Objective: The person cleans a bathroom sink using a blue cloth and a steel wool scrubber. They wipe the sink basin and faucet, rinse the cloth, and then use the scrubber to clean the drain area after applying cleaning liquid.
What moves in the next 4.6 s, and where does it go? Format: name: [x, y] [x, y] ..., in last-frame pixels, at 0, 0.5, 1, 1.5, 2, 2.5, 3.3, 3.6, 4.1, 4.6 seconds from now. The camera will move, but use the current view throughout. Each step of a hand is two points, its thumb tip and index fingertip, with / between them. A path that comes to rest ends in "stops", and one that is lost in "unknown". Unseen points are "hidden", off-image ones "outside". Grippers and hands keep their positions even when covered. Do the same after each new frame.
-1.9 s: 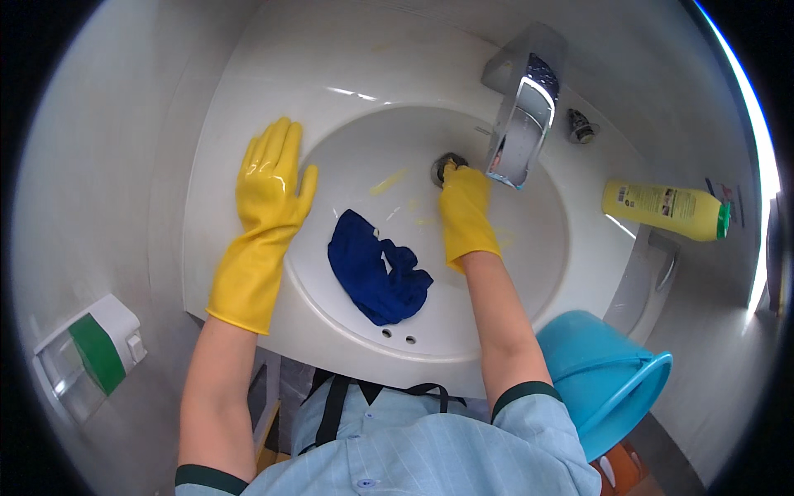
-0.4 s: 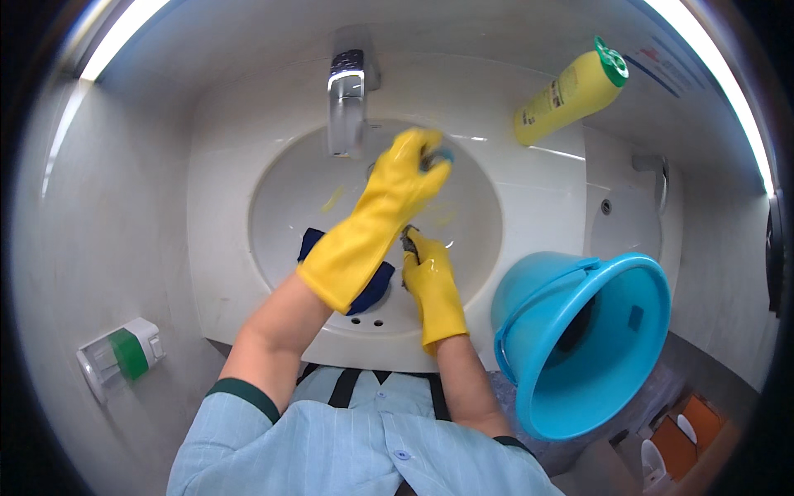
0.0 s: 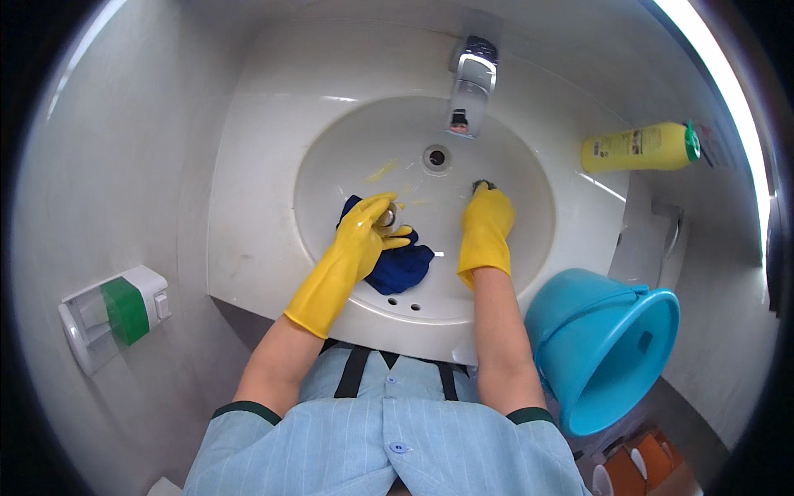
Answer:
chrome sink drain stopper: [386, 216] [409, 212] [417, 224] [419, 226] [430, 228] [427, 224] hidden hidden hidden [372, 204]
gray steel wool scrubber: [483, 187] [425, 208] [431, 226] [431, 227] [449, 210] [445, 239] [424, 208] [429, 210] [408, 214] [416, 175]
left hand: [382, 201]/[392, 198] [408, 200]/[415, 194] [406, 207]/[420, 204] [412, 204]/[426, 202] [430, 227]/[437, 207] [421, 216]/[431, 211] [411, 207]/[412, 216] [418, 213]/[418, 226] [403, 210]/[407, 218] [361, 181]/[379, 197]
right hand: [481, 196]/[482, 193] [426, 231]/[425, 204] [421, 234]/[424, 228] [423, 238]/[426, 225] [444, 228]/[448, 209] [450, 231]/[449, 219] [419, 222]/[421, 210] [427, 216]/[433, 206] [409, 219]/[415, 213] [420, 186]/[422, 180]

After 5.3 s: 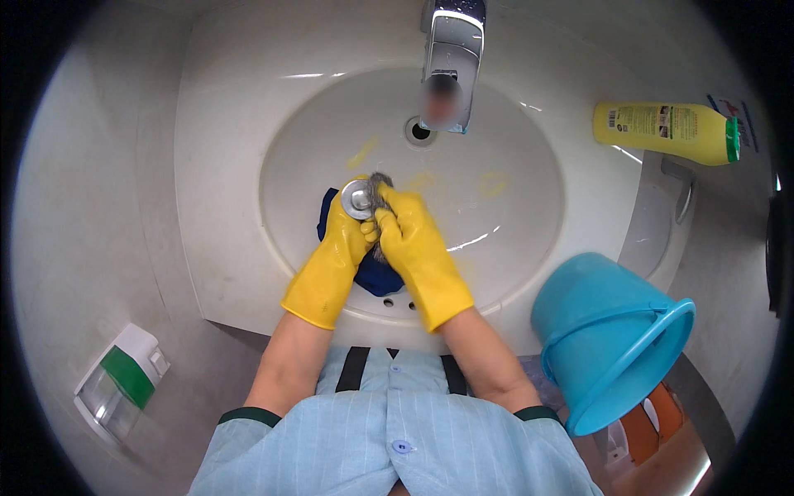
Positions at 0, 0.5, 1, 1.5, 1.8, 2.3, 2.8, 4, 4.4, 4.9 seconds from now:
chrome sink drain stopper: [359, 198] [379, 190] [385, 192] [382, 196] [381, 200] [379, 200] [377, 200] [386, 194] [389, 196] [393, 199]
gray steel wool scrubber: [378, 202] [397, 188] [395, 201] [387, 209] [422, 197] [392, 216] [400, 219] [379, 206] [401, 183] [442, 206]
left hand: [360, 180]/[375, 188] [370, 173]/[383, 181] [378, 173]/[380, 185] [379, 176]/[370, 185] [376, 174]/[371, 188] [378, 181]/[382, 200] [355, 172]/[369, 190] [374, 182]/[383, 181] [386, 174]/[395, 187] [404, 208]/[405, 187]
right hand: [386, 211]/[375, 196] [398, 193]/[398, 180] [384, 223]/[386, 216] [384, 214]/[390, 205] [419, 191]/[426, 178] [395, 200]/[394, 188] [404, 189]/[382, 200] [376, 237]/[380, 213] [399, 203]/[401, 185] [449, 187]/[447, 176]

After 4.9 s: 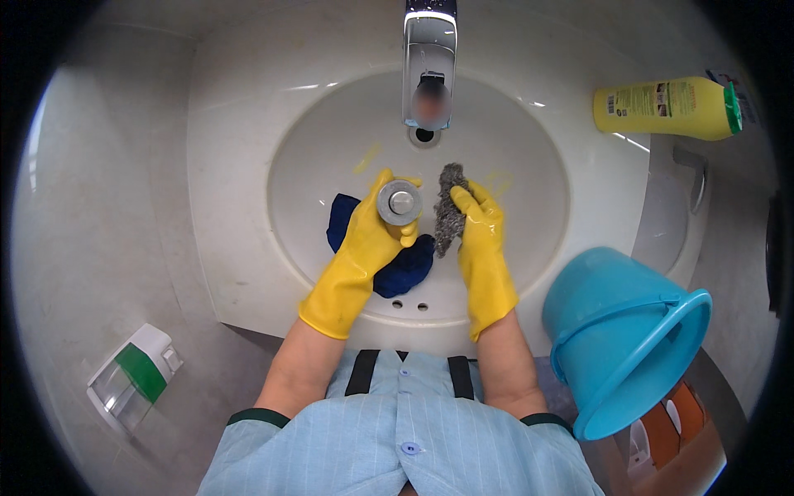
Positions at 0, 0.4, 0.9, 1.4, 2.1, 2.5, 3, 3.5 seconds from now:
chrome sink drain stopper: [399, 202] [389, 182] [349, 139] [369, 150] [331, 49] [325, 22] [322, 16] [322, 16]
gray steel wool scrubber: [449, 207] [436, 218] [432, 218] [393, 210] [415, 226] [426, 217] [426, 192] [382, 141]
left hand: [411, 211]/[411, 190] [363, 173]/[388, 157] [342, 153]/[341, 112] [363, 161]/[357, 127] [334, 48]/[325, 30] [310, 29]/[306, 13] [291, 111]/[279, 88] [405, 293]/[402, 256]
right hand: [454, 188]/[453, 177] [436, 202]/[438, 192] [431, 205]/[436, 194] [392, 221]/[395, 186] [412, 229]/[419, 205] [425, 217]/[431, 197] [425, 206]/[428, 184] [389, 161]/[385, 142]

